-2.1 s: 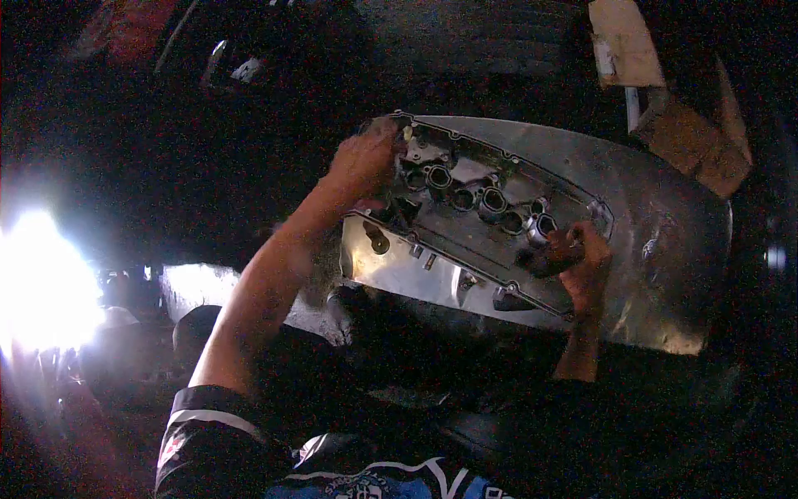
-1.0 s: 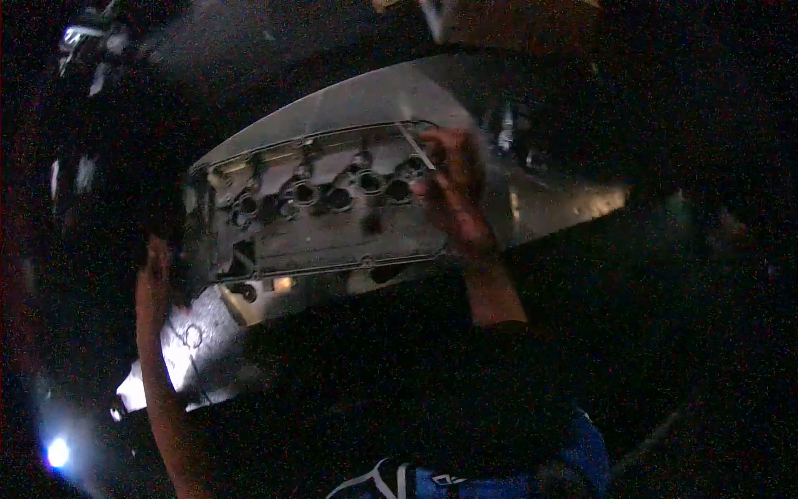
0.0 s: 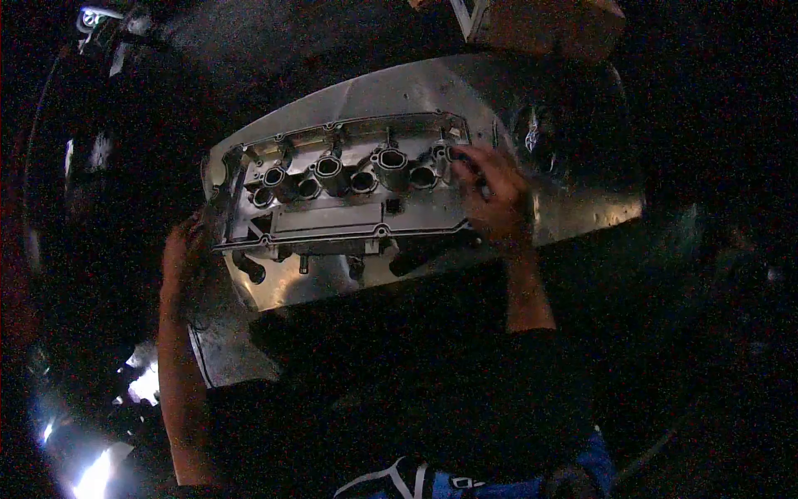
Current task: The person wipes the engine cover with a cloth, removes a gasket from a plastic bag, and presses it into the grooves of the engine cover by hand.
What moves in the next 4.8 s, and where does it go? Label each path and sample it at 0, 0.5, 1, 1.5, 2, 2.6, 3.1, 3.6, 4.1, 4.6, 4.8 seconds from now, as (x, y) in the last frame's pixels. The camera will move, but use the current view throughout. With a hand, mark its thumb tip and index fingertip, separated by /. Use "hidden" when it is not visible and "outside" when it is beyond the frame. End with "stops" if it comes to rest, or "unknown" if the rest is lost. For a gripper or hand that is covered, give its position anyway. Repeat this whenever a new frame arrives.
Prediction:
metal engine valve cover: (347, 190) (363, 183) (347, 192) stops
red cloth: (199, 237) (209, 221) (375, 146) (594, 207) (530, 211) (519, 211) stops
screwdriver: (504, 185) (500, 193) (496, 200) (496, 200) hidden hidden hidden hidden hidden hidden hidden
clear plastic bag: (544, 142) (544, 142) (544, 142) (544, 142) (544, 142) (575, 131) (30, 211) (67, 214) (81, 217) (73, 245) (78, 240)
black rubber gasket: hidden hidden (546, 141) (546, 141) (546, 141) (574, 131) (44, 185) (86, 198) (93, 205) (79, 238) (83, 233)
left hand: (206, 232)/(201, 215) (218, 217)/(210, 203) (399, 222)/(391, 176) (525, 492)/(623, 494) (346, 300)/(342, 242) (298, 321)/(295, 250) unknown
right hand: (459, 170)/(457, 150) (437, 167)/(435, 154) (409, 184)/(429, 126) (617, 208)/(637, 185) (544, 205)/(560, 193) (598, 138)/(608, 136) unknown

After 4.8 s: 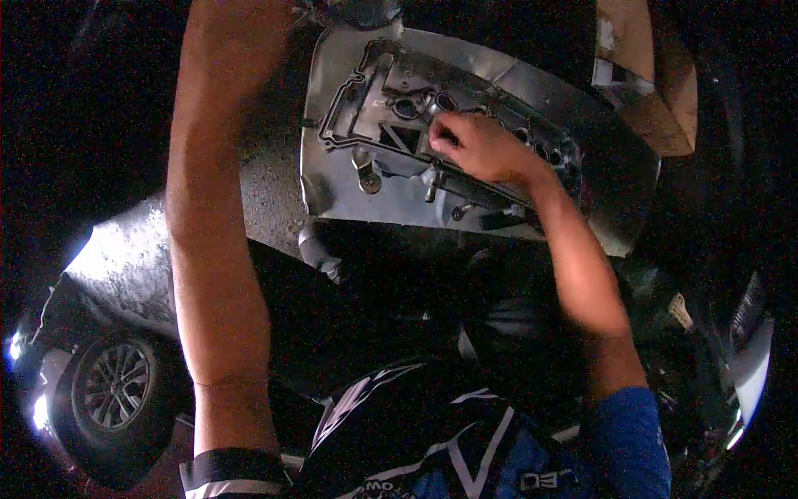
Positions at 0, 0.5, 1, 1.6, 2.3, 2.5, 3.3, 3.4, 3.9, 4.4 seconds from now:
clear plastic bag: (353, 12) (250, 25) (212, 6) outside outside (577, 7) (594, 64) (604, 72) (606, 87) (602, 94)
black rubber gasket: (355, 12) hidden hidden hidden (539, 8) (567, 12) (585, 87) (599, 100) (595, 112) (590, 124)
left hand: outside outside outside outside outside outside (639, 67)/(607, 38) (650, 64)/(628, 39) (641, 51)/(624, 51) (647, 61)/(625, 57)
right hand: (436, 145)/(441, 137) (463, 91)/(463, 81) (448, 167)/(450, 158) (500, 81)/(499, 79) (613, 24)/(593, 10) (653, 54)/(630, 38) (649, 72)/(642, 57) (664, 85)/(654, 67) (665, 82)/(661, 65) (671, 69)/(656, 63)

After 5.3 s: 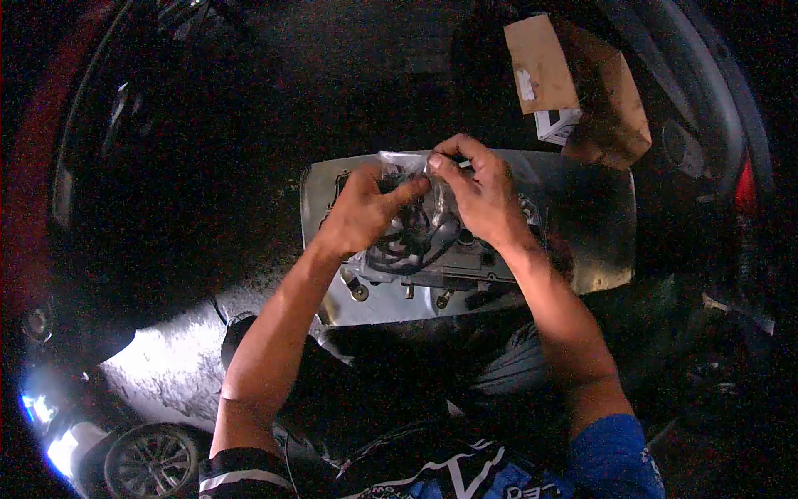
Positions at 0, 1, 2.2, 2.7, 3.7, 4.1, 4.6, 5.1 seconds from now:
clear plastic bag: (411, 215) (398, 209) (392, 207) (346, 193) (114, 281) (106, 285) (131, 259) (140, 248)
black rubber gasket: (408, 235) (393, 229) (389, 228) (339, 213) (126, 296) (117, 296) (143, 275) (155, 273)
left hand: (425, 185)/(421, 185) (384, 168)/(387, 170) (376, 153)/(386, 176) (329, 143)/(346, 170) (113, 271)/(119, 252) (106, 267)/(113, 251) (131, 253)/(129, 236) (127, 241)/(133, 230)
right hand: (434, 161)/(436, 162) (436, 150)/(437, 141) (409, 169)/(415, 152) (379, 129)/(381, 142) (140, 300)/(113, 295) (109, 294)/(105, 274) (129, 251)/(131, 238) (138, 220)/(147, 216)

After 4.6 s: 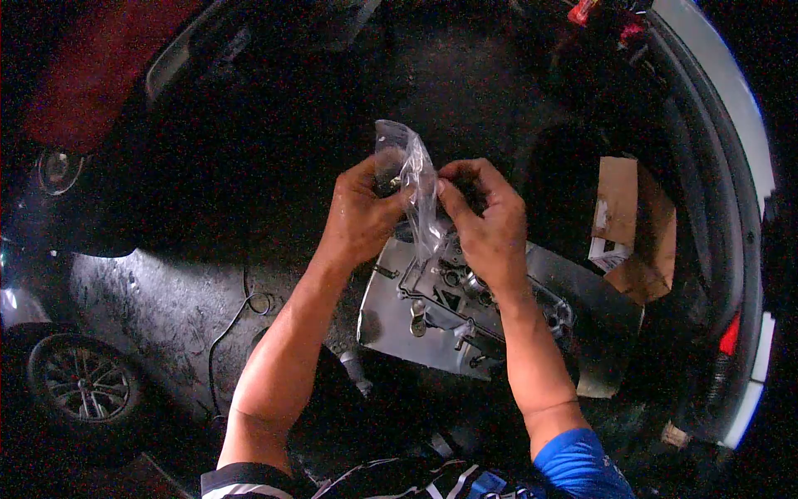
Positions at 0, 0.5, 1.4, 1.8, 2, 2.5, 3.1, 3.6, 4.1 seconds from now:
clear plastic bag: (414, 190) (431, 189) (488, 181) (562, 249) (588, 281) (600, 322) (581, 308) (604, 278) (614, 289)
black rubber gasket: (421, 215) (433, 222) (482, 202) (558, 261) (581, 295) (598, 329) (576, 317) (592, 283) (606, 298)
left hand: (423, 186)/(418, 167) (426, 172)/(425, 167) (480, 152)/(469, 159) (566, 235)/(556, 231) (590, 266)/(578, 260) (612, 307)/(598, 305) (587, 291)/(576, 282) (586, 249)/(566, 227) (588, 262)/(581, 258)
right hand: (442, 186)/(446, 176) (490, 176)/(479, 176) (622, 193)/(621, 186) (579, 247)/(576, 243) (605, 271)/(610, 263) (615, 300)/(616, 294) (591, 303)/(589, 292) (605, 291)/(614, 271) (614, 297)/(623, 280)

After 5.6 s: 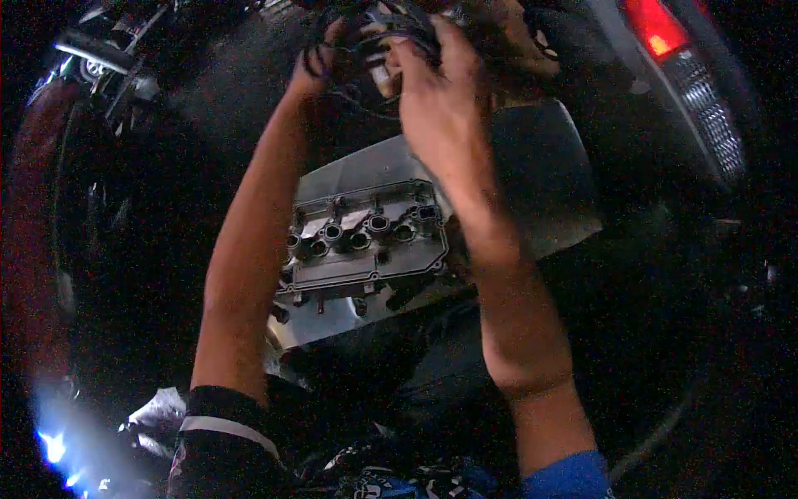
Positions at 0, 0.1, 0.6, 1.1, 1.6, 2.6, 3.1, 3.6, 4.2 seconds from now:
black rubber gasket: (372, 60) (364, 70) (222, 191) (165, 264) (158, 267) (156, 291) (174, 283) (160, 276) (78, 289)
left hand: (323, 20)/(366, 24) (295, 59)/(346, 62) (173, 203)/(186, 197) (95, 274)/(103, 265) (82, 275)/(89, 262) (109, 262)/(114, 247) (152, 270)/(146, 251) (134, 278)/(131, 266) (48, 274)/(58, 252)
right hand: (392, 42)/(409, 28) (393, 50)/(409, 32) (248, 164)/(255, 148) (236, 120)/(237, 120) (232, 145)/(253, 127) (161, 265)/(174, 244) (179, 267)/(176, 249) (170, 245)/(175, 226) (57, 233)/(48, 216)

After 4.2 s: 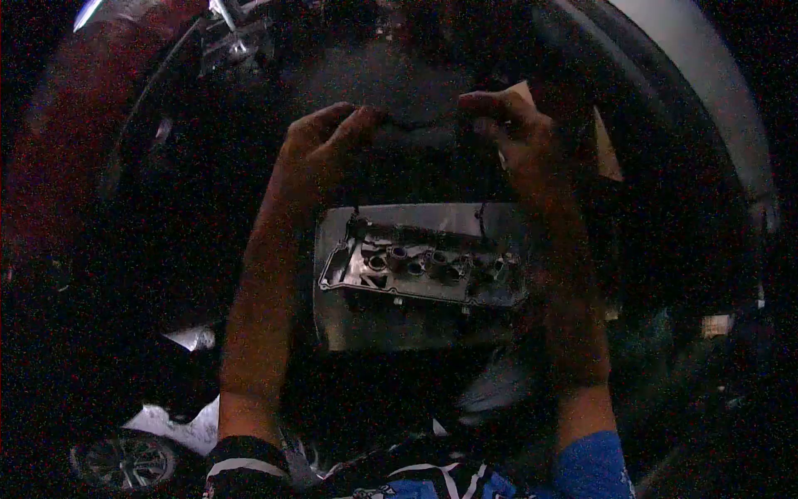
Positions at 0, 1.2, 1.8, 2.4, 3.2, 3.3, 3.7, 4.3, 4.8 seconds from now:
black rubber gasket: (418, 168) hidden (739, 195) (646, 131) hidden (742, 239) (641, 247) (614, 221) (366, 239)

